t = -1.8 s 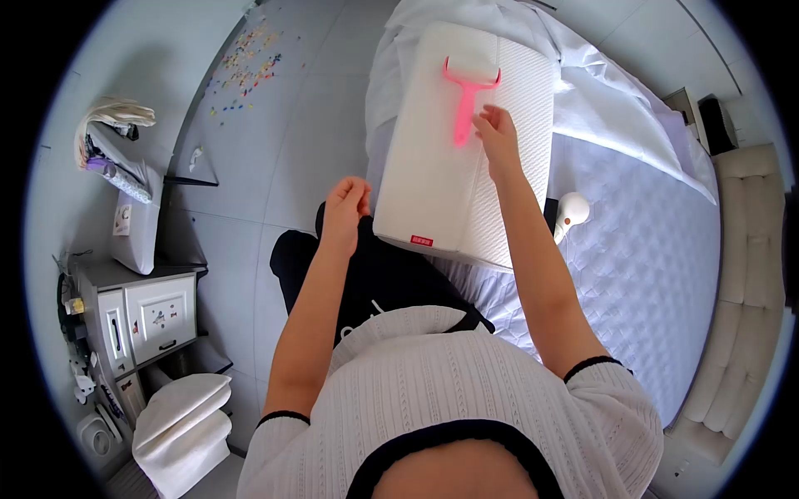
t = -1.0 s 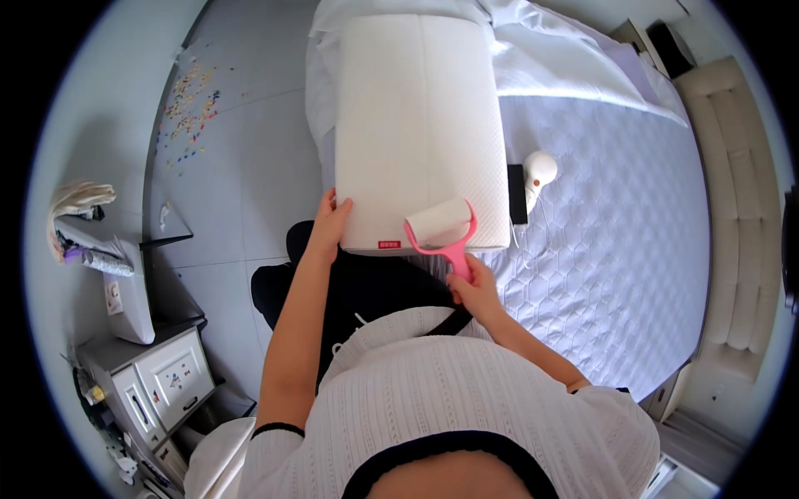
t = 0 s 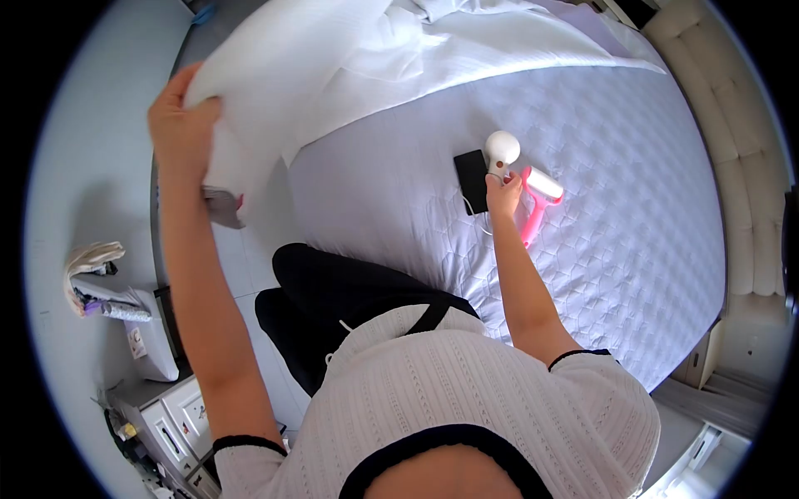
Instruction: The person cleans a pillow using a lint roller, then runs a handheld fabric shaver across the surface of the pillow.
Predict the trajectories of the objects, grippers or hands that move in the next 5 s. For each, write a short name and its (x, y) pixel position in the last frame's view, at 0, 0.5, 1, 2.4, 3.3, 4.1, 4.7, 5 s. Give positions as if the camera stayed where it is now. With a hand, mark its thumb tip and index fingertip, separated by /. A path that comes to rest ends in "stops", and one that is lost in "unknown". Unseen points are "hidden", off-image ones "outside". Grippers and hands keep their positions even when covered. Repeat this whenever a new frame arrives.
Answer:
white foam pillow: (277, 81) (259, 94) (146, 124) (321, 109) (335, 108) (348, 114) stops
white fabric shaver: (501, 155) (501, 155) (501, 155) (501, 155) (497, 153) (410, 160) (395, 162) (386, 170)
left hand: (211, 103)/(212, 70) (171, 150)/(166, 123) (106, 189)/(97, 166) (375, 186)/(381, 169) (325, 204)/(327, 202) (325, 225)/(336, 227) (335, 157)/(332, 149) (355, 123)/(354, 109)
right hand: (485, 176)/(511, 173) (489, 192)/(513, 181) (333, 95)/(338, 76) (465, 204)/(473, 190) (486, 177)/(488, 170) (428, 169)/(410, 179) (402, 174)/(398, 169) (396, 190)/(395, 183)

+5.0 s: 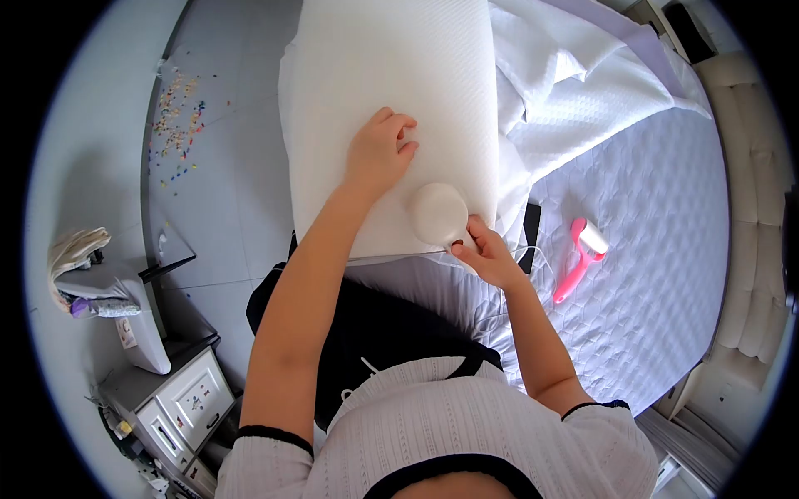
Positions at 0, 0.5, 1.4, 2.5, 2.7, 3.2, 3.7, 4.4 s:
white fabric shaver: (444, 222) (444, 222) (445, 212) (306, 270) (317, 269) (495, 258) (353, 244) (522, 225)
left hand: (409, 146)/(411, 127) (408, 138)/(409, 132) (239, 224)/(209, 220) (263, 311)/(248, 287) (248, 318)/(234, 296) (264, 301)/(250, 277) (264, 249)/(255, 225) (369, 234)/(326, 190)
right hand: (451, 247)/(448, 231) (449, 248)/(447, 230) (455, 230)/(443, 228) (314, 293)/(322, 280) (323, 294)/(332, 276) (489, 278)/(485, 278) (345, 280)/(364, 254) (496, 255)/(532, 247)

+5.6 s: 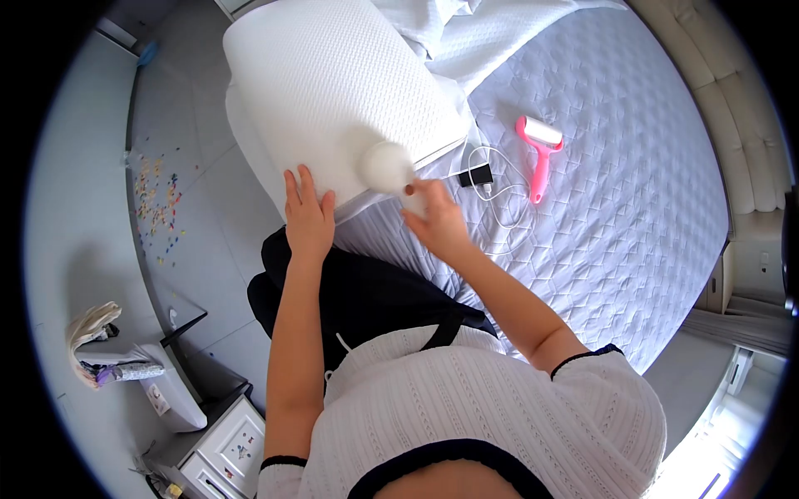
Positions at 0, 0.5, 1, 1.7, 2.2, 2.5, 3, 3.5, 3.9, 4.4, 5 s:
white fabric shaver: (395, 176) (470, 144) (390, 193) (392, 194) (484, 131) (488, 139) (441, 136) (407, 137) (473, 116) (335, 170) (361, 124)
left hand: (329, 194)/(302, 166) (326, 198)/(302, 171) (325, 199)/(301, 173) (325, 195)/(303, 163) (337, 194)/(318, 156) (334, 197)/(317, 159) (333, 197)/(317, 159) (332, 200)/(309, 161) (331, 200)/(309, 162) (334, 201)/(305, 167) (334, 201)/(301, 171)
right hand: (407, 212)/(417, 184) (467, 178)/(485, 156) (401, 230)/(412, 201) (405, 231)/(417, 201) (487, 154)/(497, 147) (498, 148)/(494, 151) (447, 169)/(460, 149) (418, 173)/(425, 145) (471, 142)/(489, 129) (355, 202)/(354, 163) (376, 169)/(375, 131)

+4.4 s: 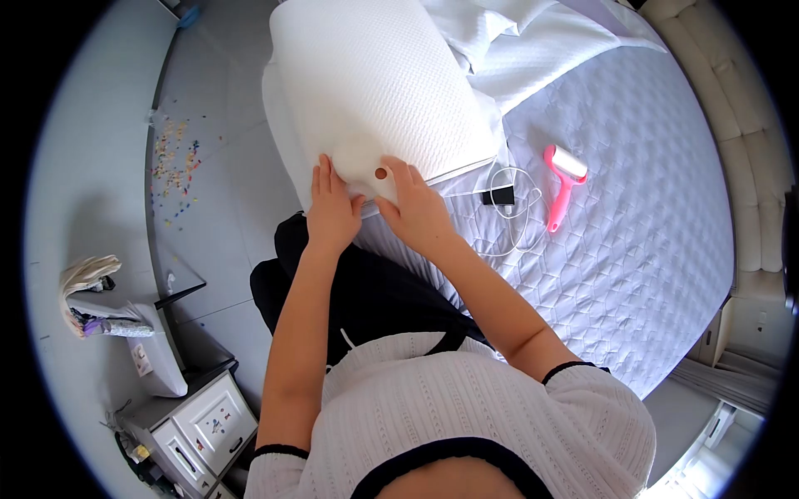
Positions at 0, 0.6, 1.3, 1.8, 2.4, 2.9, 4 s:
white foam pillow: (377, 90) (377, 90) (377, 90) (377, 90) (377, 90) (388, 78) (391, 75)
white fabric shaver: (367, 167) (399, 126) (444, 102) (415, 107) (501, 157) (486, 79) (473, 71)
left hand: (358, 197)/(335, 158) (358, 198)/(331, 162) (359, 197)/(329, 163) (361, 199)/(328, 165) (367, 193)/(374, 155) stops
right hand: (381, 202)/(386, 163) (406, 173)/(412, 136) (437, 142)/(450, 106) (423, 149)/(425, 113) (503, 192)/(519, 161) (495, 91)/(497, 81) (478, 98)/(488, 70)

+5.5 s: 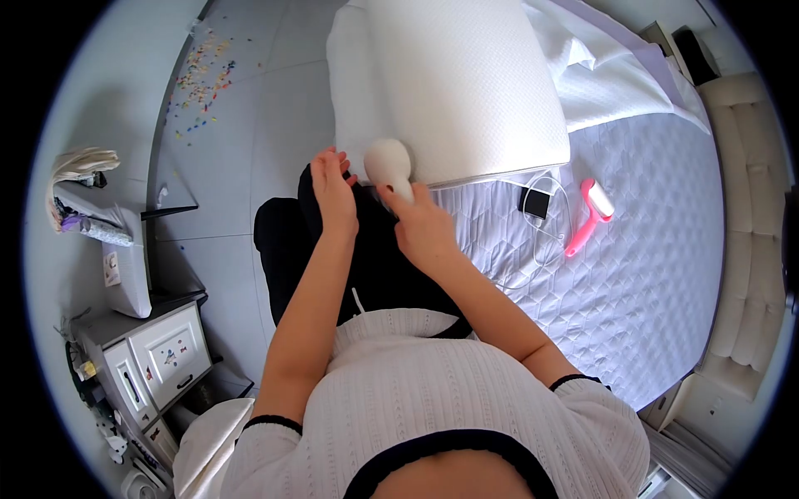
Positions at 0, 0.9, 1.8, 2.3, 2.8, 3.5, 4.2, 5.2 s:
white fabric shaver: (391, 171) (390, 179) (464, 175) (398, 196) (408, 191) (529, 173) (511, 175) (496, 153)
left hand: (328, 152)/(337, 147) (332, 161)/(349, 157) (333, 163)/(344, 157) (332, 163)/(345, 157) (332, 163)/(345, 157) (337, 163)/(347, 157) (340, 162)/(350, 157) (344, 161)/(356, 154)
right hand: (405, 223)/(384, 189) (397, 224)/(382, 200) (463, 227)/(455, 197) (413, 240)/(395, 220) (424, 239)/(408, 214) (517, 203)/(530, 188) (499, 209)/(514, 193) (491, 181)/(497, 172)

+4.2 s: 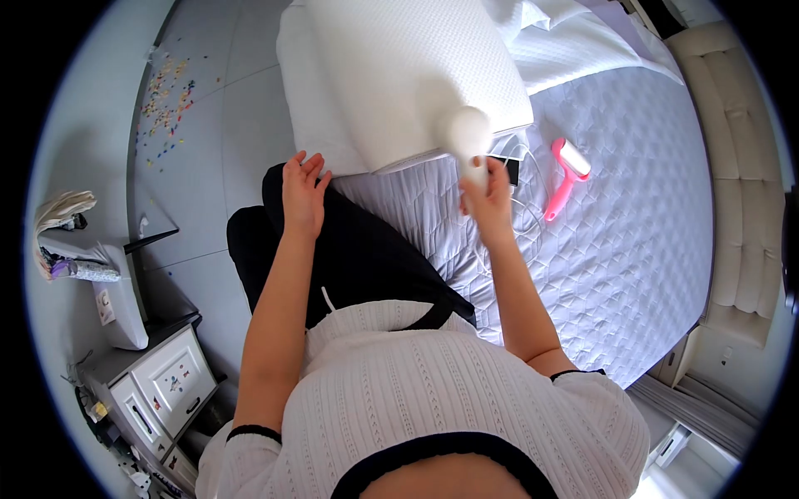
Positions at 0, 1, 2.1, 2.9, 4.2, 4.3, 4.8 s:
white fabric shaver: (469, 143) (448, 122) (401, 96) (362, 109) (315, 144) (321, 160) (335, 181)
left hand: (294, 159)/(306, 152) (298, 158)/(310, 149) (308, 144)/(341, 138) (305, 141)/(340, 134) (277, 148)/(305, 136) (276, 149)/(303, 137) (272, 151)/(300, 140)
right hand: (461, 180)/(476, 161) (447, 151)/(453, 142) (402, 134)/(420, 111) (378, 129)/(377, 90) (335, 125)/(327, 126) (335, 137)/(330, 137) (353, 166)/(348, 166)

